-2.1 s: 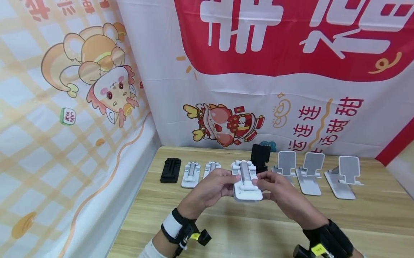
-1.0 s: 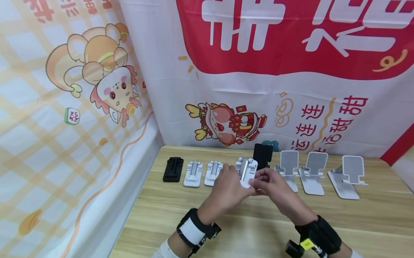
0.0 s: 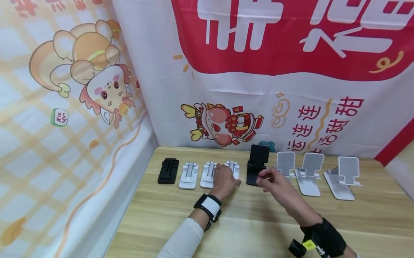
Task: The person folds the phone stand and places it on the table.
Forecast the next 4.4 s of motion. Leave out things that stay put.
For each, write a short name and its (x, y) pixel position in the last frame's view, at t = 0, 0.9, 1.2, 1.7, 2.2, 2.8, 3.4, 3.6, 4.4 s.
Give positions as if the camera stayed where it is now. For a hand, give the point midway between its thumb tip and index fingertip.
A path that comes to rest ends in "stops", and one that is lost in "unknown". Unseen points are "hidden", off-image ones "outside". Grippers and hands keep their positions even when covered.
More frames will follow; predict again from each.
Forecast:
black folding phone stand: (257, 164) (253, 168) (250, 172) (245, 192) (245, 189) (243, 188) (230, 184) (226, 179) (232, 182)
left hand: (232, 180) (203, 198) (217, 188) (238, 193) (234, 191) (234, 189) (223, 181) (217, 177) (220, 178)
right hand: (254, 176) (258, 149) (257, 150) (248, 165) (242, 171) (244, 163) (232, 186) (224, 196) (235, 173)

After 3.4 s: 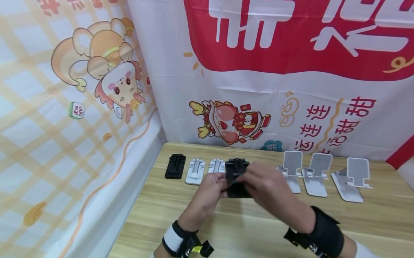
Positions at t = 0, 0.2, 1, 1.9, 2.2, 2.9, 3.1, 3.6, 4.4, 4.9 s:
black folding phone stand: (237, 178) (233, 173) (239, 176) (239, 179) (237, 180) (236, 174) (228, 176) (168, 187) (164, 198) (161, 201)
left hand: (229, 177) (223, 173) (226, 174) (228, 174) (228, 172) (231, 178) (221, 181) (165, 196) (161, 206) (174, 178)
right hand: (238, 181) (230, 191) (241, 169) (241, 173) (240, 176) (233, 175) (235, 175) (276, 153) (286, 153) (285, 148)

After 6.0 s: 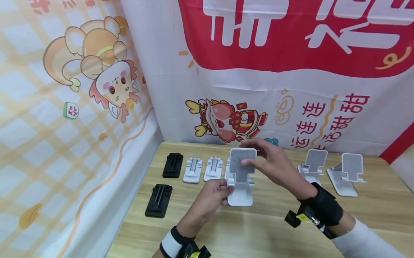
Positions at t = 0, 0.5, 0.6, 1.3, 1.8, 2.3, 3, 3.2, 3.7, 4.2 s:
white folding phone stand: (241, 177) (240, 174) (242, 176) (240, 174) (237, 176) (228, 169) (230, 174) (232, 174) stops
left hand: (231, 184) (230, 183) (232, 183) (230, 181) (228, 180) (218, 169) (220, 172) stops
right hand: (238, 155) (235, 161) (236, 160) (240, 157) (237, 164) (222, 185) (234, 166) (234, 167) (234, 169) (235, 172)

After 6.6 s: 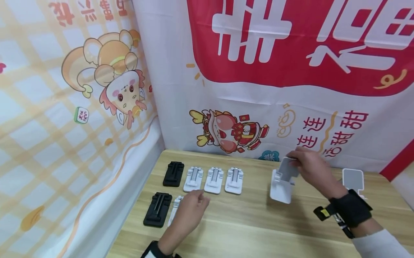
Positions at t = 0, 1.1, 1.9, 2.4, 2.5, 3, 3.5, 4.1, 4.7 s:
white folding phone stand: (285, 180) (249, 191) (250, 191) (247, 193) (246, 195) (233, 182) (236, 184) (239, 186) (237, 188)
left hand: (205, 194) (236, 197) (238, 195) (235, 193) (234, 191) (222, 180) (222, 180) (226, 178) (226, 179)
right hand: (286, 161) (243, 172) (246, 169) (247, 175) (243, 181) (227, 199) (238, 172) (240, 178) (240, 181)

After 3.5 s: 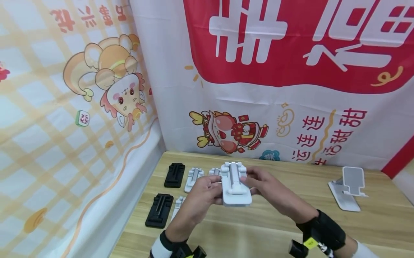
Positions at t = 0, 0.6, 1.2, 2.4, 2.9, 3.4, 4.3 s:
white folding phone stand: (235, 183) (239, 185) (237, 187) (211, 206) (212, 209) (211, 211) (204, 207)
white folding phone stand: (349, 188) (349, 188) (349, 188) (349, 188) (348, 185) (348, 185) (271, 189)
left hand: (222, 180) (226, 178) (226, 179) (208, 209) (210, 212) (208, 213) (247, 193)
right hand: (238, 171) (240, 178) (240, 180) (320, 157) (344, 167) (342, 169) (266, 165)

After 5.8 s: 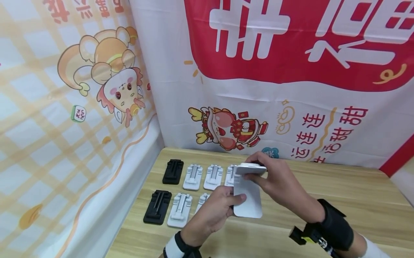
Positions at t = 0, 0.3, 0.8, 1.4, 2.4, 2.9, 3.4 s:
white folding phone stand: (248, 189) (245, 188) (234, 179) (240, 184) (242, 185) (239, 191) (233, 209)
left hand: (243, 189) (240, 188) (228, 177) (232, 181) (236, 183) (232, 190) (224, 212)
right hand: (242, 172) (246, 169) (235, 196) (242, 169) (244, 172) (243, 179) (238, 201)

